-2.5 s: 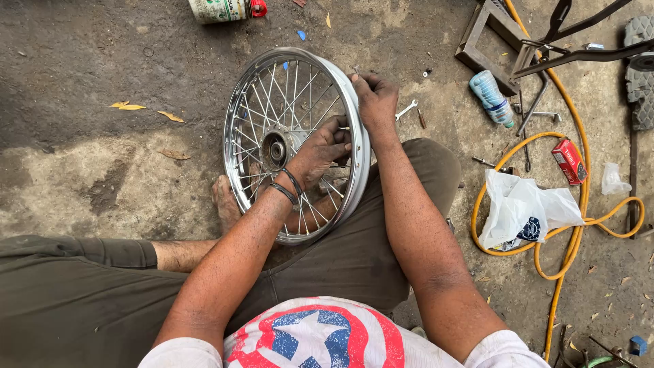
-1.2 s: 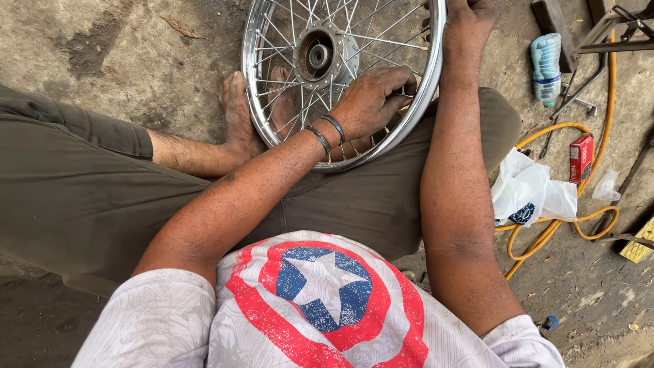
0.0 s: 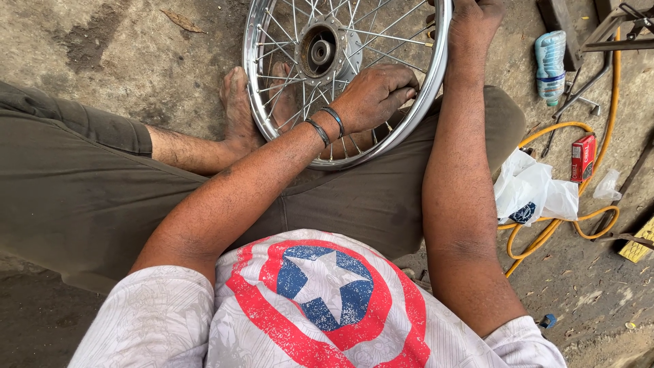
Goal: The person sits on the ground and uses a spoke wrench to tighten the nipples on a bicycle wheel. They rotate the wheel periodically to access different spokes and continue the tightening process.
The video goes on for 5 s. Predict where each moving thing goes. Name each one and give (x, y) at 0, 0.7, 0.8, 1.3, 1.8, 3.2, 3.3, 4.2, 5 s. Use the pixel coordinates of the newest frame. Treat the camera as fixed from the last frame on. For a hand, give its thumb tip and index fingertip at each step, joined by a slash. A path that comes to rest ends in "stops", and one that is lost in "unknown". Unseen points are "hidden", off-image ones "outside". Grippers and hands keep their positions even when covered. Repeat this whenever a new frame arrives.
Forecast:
chrome spoked wheel: (342, 56) (349, 44) (347, 45) (349, 43) (352, 41) (355, 43) (356, 42) (354, 41) (340, 49)
left hand: (413, 90)/(412, 94) (433, 62)/(437, 66) (433, 61)/(437, 68) (430, 65)/(431, 73) (440, 54)/(434, 76) (436, 59)/(427, 78) (436, 58)/(428, 75) (435, 57)/(430, 75) (408, 86)/(414, 81)

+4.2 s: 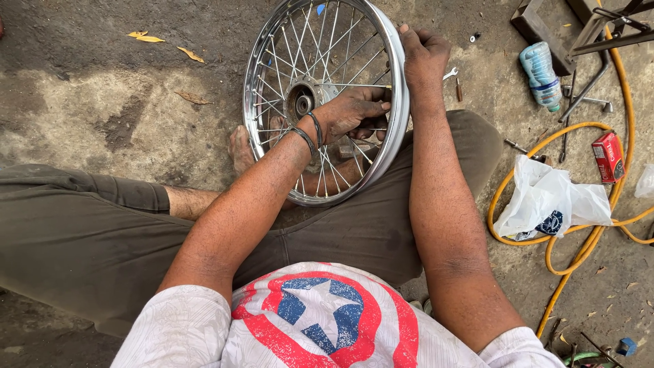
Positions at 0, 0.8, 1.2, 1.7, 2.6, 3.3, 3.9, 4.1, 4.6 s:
chrome spoked wheel: (324, 101) (314, 110) (316, 106) (329, 100) (296, 111) (207, 132) (194, 142) (188, 143) (189, 147)
small steel spoke wrench: hidden hidden hidden hidden hidden (315, 93) (229, 145) (203, 155) (240, 114)
left hand: (392, 100)/(395, 114) (376, 128)/(381, 123) (371, 152)/(373, 145) (522, 299)/(552, 274) (327, 157)/(312, 135) (84, 130)/(119, 134) (93, 133)/(136, 128) (121, 141)/(165, 133) (111, 124)/(189, 115)
right hand: (405, 30)/(399, 40) (401, 30)/(398, 34) (398, 25)/(396, 41) (409, 30)/(400, 37) (344, 37)/(342, 65) (328, 105)/(325, 105) (251, 146)/(239, 138) (232, 159)/(213, 144) (223, 119)/(231, 132)

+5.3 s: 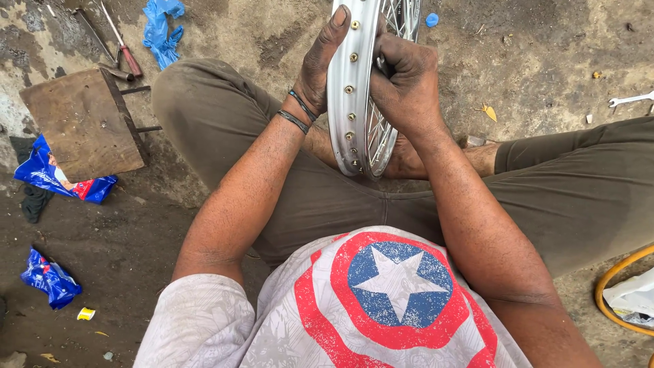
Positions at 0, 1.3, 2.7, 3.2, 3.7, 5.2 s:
chrome spoked wheel: (370, 63) (379, 65) (362, 68) (351, 65) (359, 70) (358, 70)
small steel spoke wrench: (380, 62) (383, 66) (385, 33) (373, 60) (382, 66) (372, 76)
left hand: (333, 20)/(379, 28) (338, 27)/(379, 35) (328, 62)/(356, 56) (320, 60)/(354, 60) (324, 57)/(350, 57) (320, 59)/(345, 61)
right hand: (360, 59)/(360, 64) (360, 60)/(365, 66) (365, 29)/(374, 15) (375, 43)/(384, 45) (384, 61)/(386, 60) (366, 66)/(366, 68)

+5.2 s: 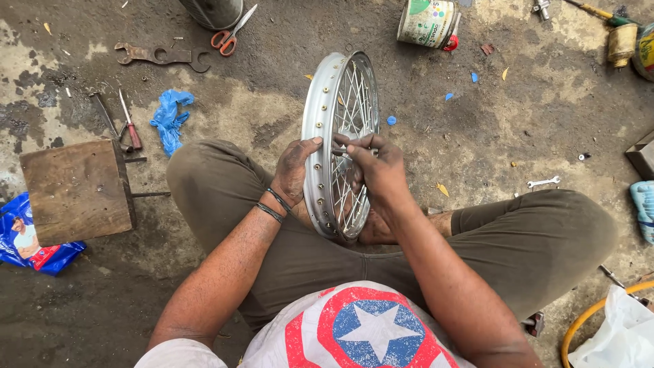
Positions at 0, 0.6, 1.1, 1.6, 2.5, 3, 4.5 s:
chrome spoked wheel: (341, 147) (347, 136) (366, 139) (421, 156) (428, 158) stops
small steel spoke wrench: (353, 151) (343, 129) (364, 163) (521, 103) hidden hidden hidden
left hand: (315, 138)/(331, 141) (318, 135)/(334, 141) (347, 170)/(343, 163) (433, 151)/(454, 160) (483, 154)/(489, 156) (488, 146)/(489, 158) (497, 143)/(496, 158)
right hand: (349, 144)/(349, 146) (343, 117)/(342, 122) (370, 164)/(368, 159) (506, 113)/(501, 106) (518, 119)/(508, 133) (519, 118)/(509, 133) (526, 116)/(517, 134)

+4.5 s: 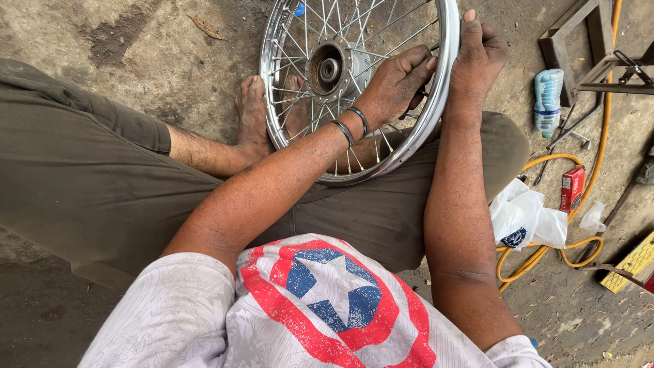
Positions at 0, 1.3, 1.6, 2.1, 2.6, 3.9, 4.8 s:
left hand: (440, 58)/(433, 76) (438, 80)/(443, 63) (438, 90)/(448, 56) (436, 83)/(445, 57) (441, 78)/(447, 59) (412, 116)/(418, 107) (423, 111)/(420, 110)
right hand: (474, 19)/(459, 44) (475, 17)/(457, 38) (474, 16)/(458, 39) (475, 14)/(457, 31) stops

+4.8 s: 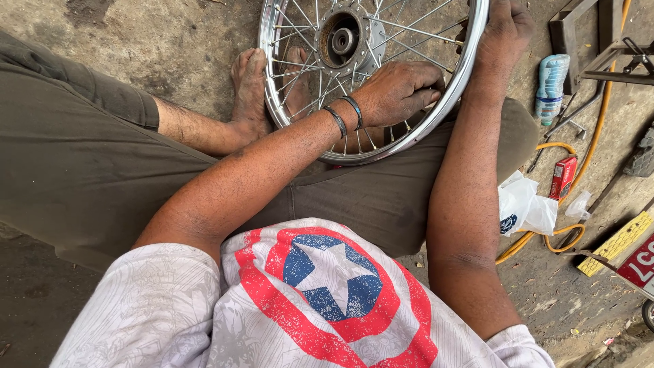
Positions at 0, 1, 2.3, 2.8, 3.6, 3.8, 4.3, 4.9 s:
chrome spoked wheel: (369, 43) (372, 42) (371, 42) (369, 45) (368, 45) (371, 39) (316, 23) (285, 16)
left hand: (440, 95)/(436, 94) (433, 103)/(436, 93) (441, 97)/(437, 95) (439, 93)/(432, 96) (438, 96)/(430, 99) (442, 108)/(414, 103) outside outside
right hand: outside/(484, 13) outside/(485, 13) outside/(480, 14) (498, 0)/(479, 16) (499, 1)/(481, 16) outside (498, 45)/(500, 40) (238, 8)/(244, 12)

